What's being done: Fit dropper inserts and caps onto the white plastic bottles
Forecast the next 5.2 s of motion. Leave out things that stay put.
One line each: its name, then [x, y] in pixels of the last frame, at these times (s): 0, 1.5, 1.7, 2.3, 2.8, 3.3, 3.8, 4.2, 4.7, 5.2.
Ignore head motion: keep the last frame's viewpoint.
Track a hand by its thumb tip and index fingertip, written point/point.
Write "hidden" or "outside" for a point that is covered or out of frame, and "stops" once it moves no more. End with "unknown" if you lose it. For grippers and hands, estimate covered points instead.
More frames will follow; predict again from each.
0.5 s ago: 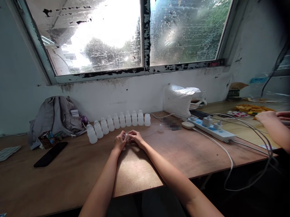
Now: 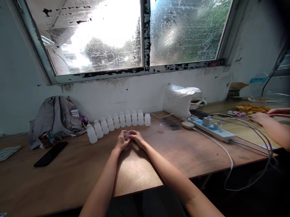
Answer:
white plastic bottle: [147, 120] [147, 120] [147, 120] [147, 119] [144, 122] [129, 133] [130, 134] stops
left hand: [131, 138]/[128, 133] [129, 138]/[128, 134] [127, 137]/[126, 134] [125, 135]/[125, 132] [125, 132]/[124, 129] unknown
right hand: [129, 136]/[128, 132] [128, 133]/[129, 136] [135, 129]/[135, 131] [145, 123]/[151, 120] [144, 125]/[148, 123] [132, 138]/[130, 131] [133, 138]/[130, 131] [133, 138]/[131, 130] [135, 132]/[135, 129] [135, 132]/[135, 130]

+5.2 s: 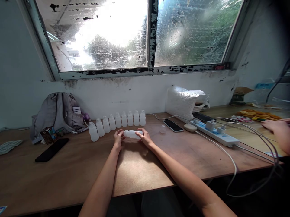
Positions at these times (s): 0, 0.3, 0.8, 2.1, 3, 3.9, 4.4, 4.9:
white plastic bottle: [135, 134] [134, 134] [135, 135] [134, 135] [138, 139] [131, 141] [132, 135] [128, 135]
white collar with dropper insert: [126, 133] [125, 134] [127, 134] [126, 133] [130, 134] [125, 137] [129, 127] [124, 127]
left hand: [123, 131]/[122, 130] [122, 130]/[122, 130] [125, 130]/[124, 129] [127, 129]/[128, 130] [134, 131]/[133, 132] [127, 132]/[128, 134] [132, 130]/[134, 132] [127, 128]/[129, 130]
right hand: [137, 132]/[137, 130] [137, 132]/[137, 130] [138, 130]/[137, 133] [136, 131]/[135, 134] [137, 134]/[134, 142] [130, 147]/[131, 142] [133, 134]/[131, 135] [152, 128]/[153, 124]

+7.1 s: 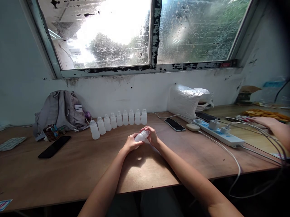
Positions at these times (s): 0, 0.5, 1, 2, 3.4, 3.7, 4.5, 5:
white plastic bottle: [140, 138] [141, 139] [139, 137] [140, 136] [152, 118] stops
white collar with dropper insert: [145, 134] [145, 135] [142, 133] [145, 130] [153, 112] stops
clear plastic cap: [147, 132] [146, 131] [144, 131] [147, 129] [152, 110] stops
left hand: [144, 143]/[141, 135] [146, 143]/[143, 136] [143, 141]/[140, 133] [143, 141]/[139, 132] [128, 135]/[129, 133] stops
right hand: [146, 129]/[144, 129] [146, 129]/[145, 130] [144, 127]/[143, 128] [149, 127]/[145, 128] [151, 121]/[153, 118] [150, 122]/[152, 119] [154, 122]/[153, 118] [157, 122]/[158, 119]

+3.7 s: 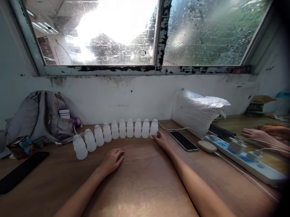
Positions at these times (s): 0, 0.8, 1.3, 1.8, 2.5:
right hand: [153, 135]/[154, 131] [157, 136]/[156, 130] [161, 137]/[161, 132] [167, 137]/[168, 133] [167, 137]/[169, 131]

